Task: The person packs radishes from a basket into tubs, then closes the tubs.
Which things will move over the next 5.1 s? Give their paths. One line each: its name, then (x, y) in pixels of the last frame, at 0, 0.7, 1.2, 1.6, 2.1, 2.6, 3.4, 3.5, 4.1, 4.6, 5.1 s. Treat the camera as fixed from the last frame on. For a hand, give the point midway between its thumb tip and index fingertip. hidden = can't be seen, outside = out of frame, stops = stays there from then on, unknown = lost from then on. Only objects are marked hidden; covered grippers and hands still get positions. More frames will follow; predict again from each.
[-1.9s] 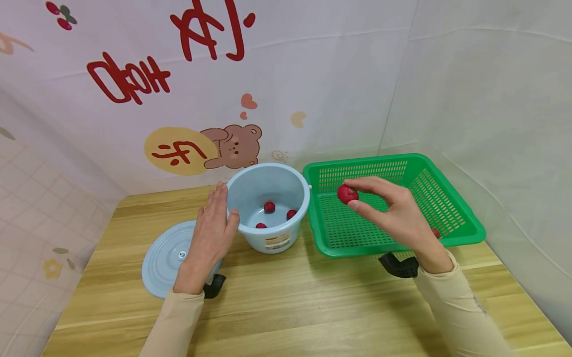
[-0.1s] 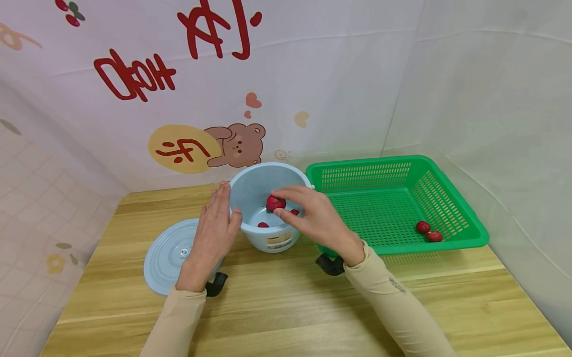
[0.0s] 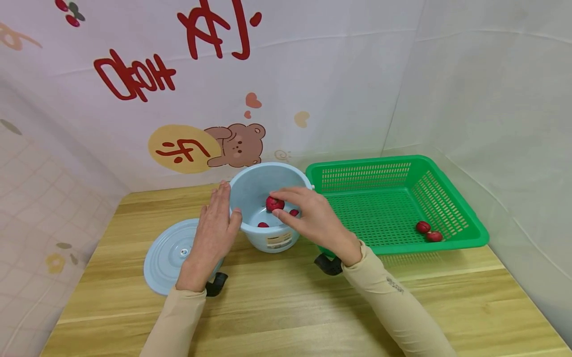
red radish: (274, 203) (281, 222) stops
red radish: (424, 227) (424, 227) (424, 227) (424, 227) (424, 227) (424, 227) hidden hidden hidden (406, 226) (367, 233)
right hand: (273, 207) (293, 210) (346, 209) (378, 207) (400, 208) (411, 212) (413, 218) (413, 218) (408, 221) stops

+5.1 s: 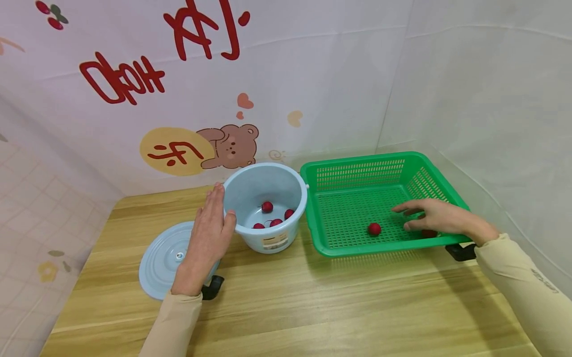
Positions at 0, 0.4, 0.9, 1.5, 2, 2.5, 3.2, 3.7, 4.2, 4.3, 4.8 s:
red radish: (374, 229) (374, 229) (374, 229) (374, 229) (374, 229) (359, 232) (358, 231) (359, 212) (360, 205) (360, 204) (350, 204)
right hand: (401, 220) (407, 215) (402, 208) (371, 210) (359, 225) (358, 236) (360, 235) (363, 217) (368, 210) (368, 208) (360, 203)

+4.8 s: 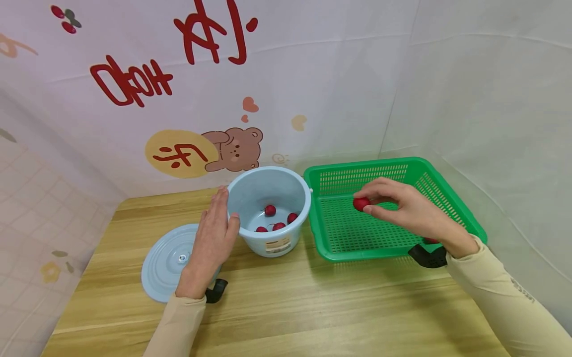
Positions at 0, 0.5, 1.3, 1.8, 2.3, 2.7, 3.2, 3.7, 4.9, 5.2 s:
red radish: (361, 203) (343, 198) (305, 200) (286, 202) (284, 205) hidden hidden hidden hidden hidden
right hand: (364, 207) (345, 203) (305, 204) (285, 206) (279, 209) (282, 214) (317, 217) (366, 214) (414, 221) (413, 223)

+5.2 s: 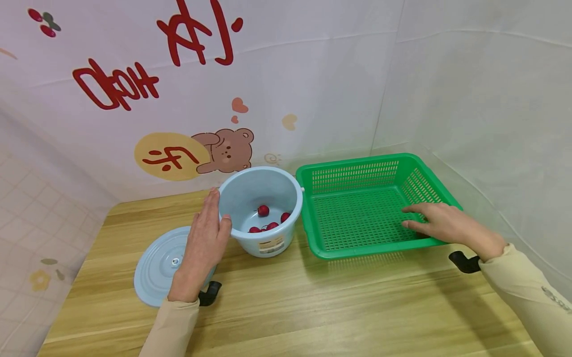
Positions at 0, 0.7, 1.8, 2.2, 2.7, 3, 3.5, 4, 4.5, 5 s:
red radish: (421, 233) (421, 233) (402, 220) (403, 221) (402, 217) (403, 213) (406, 212) (405, 209) (391, 203) (372, 200)
right hand: (405, 219) (402, 216) (397, 219) (399, 224) (401, 221) (404, 216) (407, 214) (406, 210) (395, 205) (377, 201)

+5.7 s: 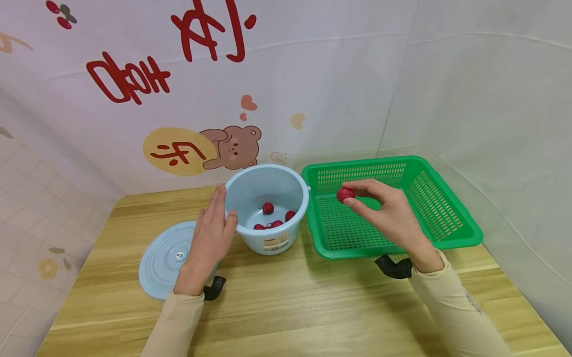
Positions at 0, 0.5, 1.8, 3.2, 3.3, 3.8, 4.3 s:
red radish: (345, 195) (319, 193) (278, 202) (265, 217) stops
right hand: (346, 197) (319, 196) (276, 204) (244, 239) (234, 246) (208, 261) (203, 252)

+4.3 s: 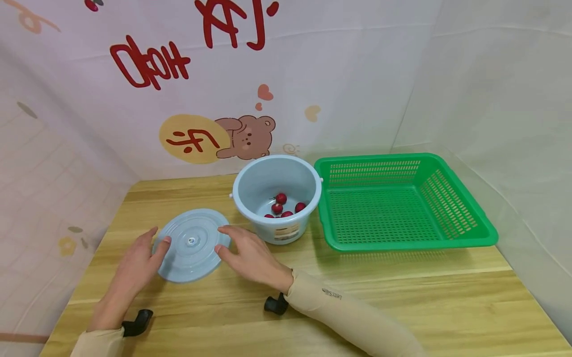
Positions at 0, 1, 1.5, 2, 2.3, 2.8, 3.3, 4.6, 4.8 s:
light blue round tub lid: (191, 241) (191, 241) (189, 243) (181, 245) (170, 245) (158, 243) (157, 238) (226, 200) (236, 197)
left hand: (158, 235) (155, 242) (148, 241) (140, 246) (130, 246) (115, 244) (116, 237) (175, 212) (184, 209)
right hand: (216, 239) (220, 240) (225, 234) (220, 236) (210, 236) (200, 236) (202, 231) (277, 195) (287, 191)

